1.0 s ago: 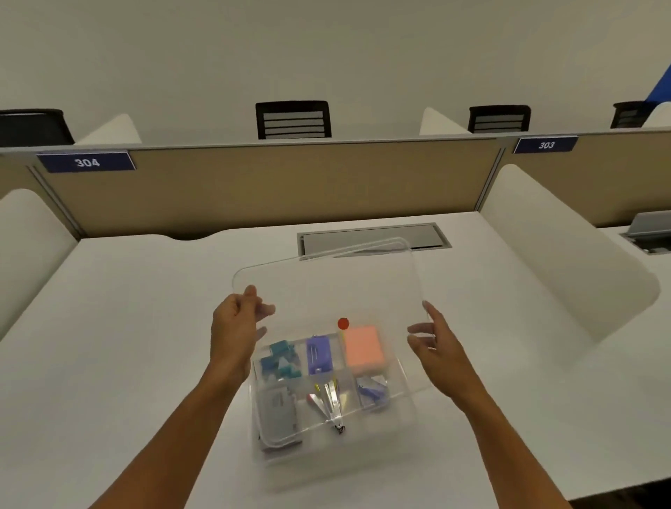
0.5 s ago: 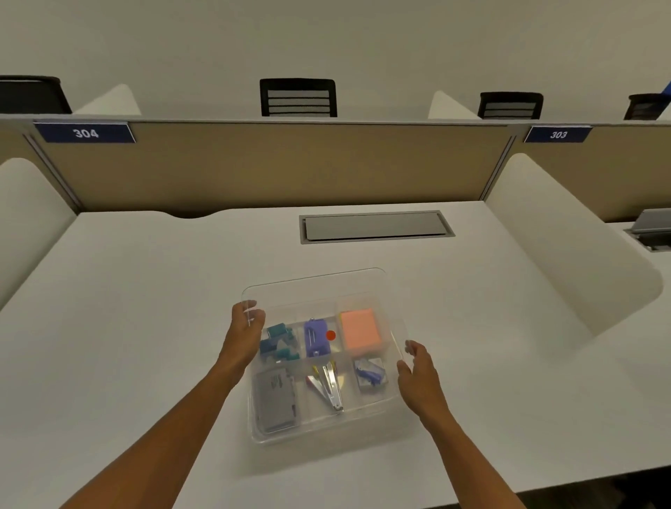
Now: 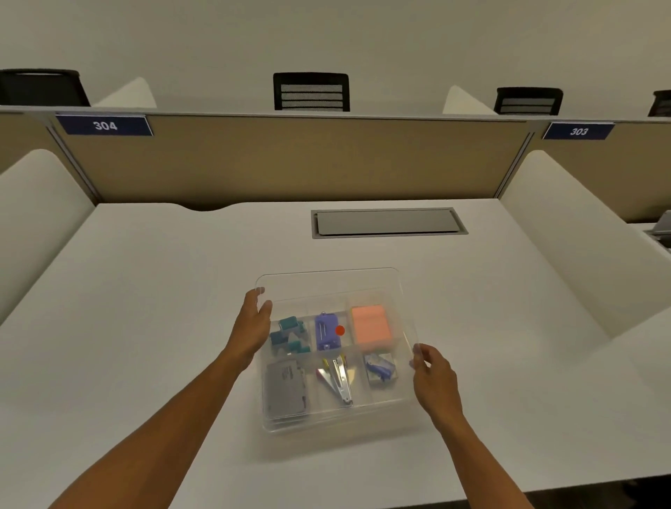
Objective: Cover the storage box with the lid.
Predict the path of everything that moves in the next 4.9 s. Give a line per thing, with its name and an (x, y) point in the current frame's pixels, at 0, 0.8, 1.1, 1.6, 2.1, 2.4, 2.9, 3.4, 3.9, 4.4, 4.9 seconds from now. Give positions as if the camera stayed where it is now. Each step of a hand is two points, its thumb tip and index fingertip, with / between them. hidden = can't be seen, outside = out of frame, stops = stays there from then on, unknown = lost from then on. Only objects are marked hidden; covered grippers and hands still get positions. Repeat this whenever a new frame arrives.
clear plastic lid with red sticker: (335, 346) (332, 357) (332, 353) (332, 358) (331, 356) (332, 359) (332, 360) (330, 361) (330, 358) stops
left hand: (272, 299)/(265, 288) (267, 347)/(253, 329) (269, 334)/(262, 324) (268, 345)/(262, 337) (320, 372)/(296, 330) (321, 380)/(297, 338) (318, 368)/(298, 342) (314, 332)/(290, 308) (313, 335)/(290, 303) (306, 348)/(284, 316) (308, 363)/(294, 336)
right hand: (419, 351)/(416, 346) (412, 376)/(412, 363) (414, 369)/(407, 365) (415, 377)/(412, 368) (359, 369)/(381, 329) (356, 377)/(379, 334) (357, 372)/(373, 341) (355, 337)/(381, 306) (351, 337)/(381, 302) (357, 330)/(387, 302) (353, 368)/(376, 330)

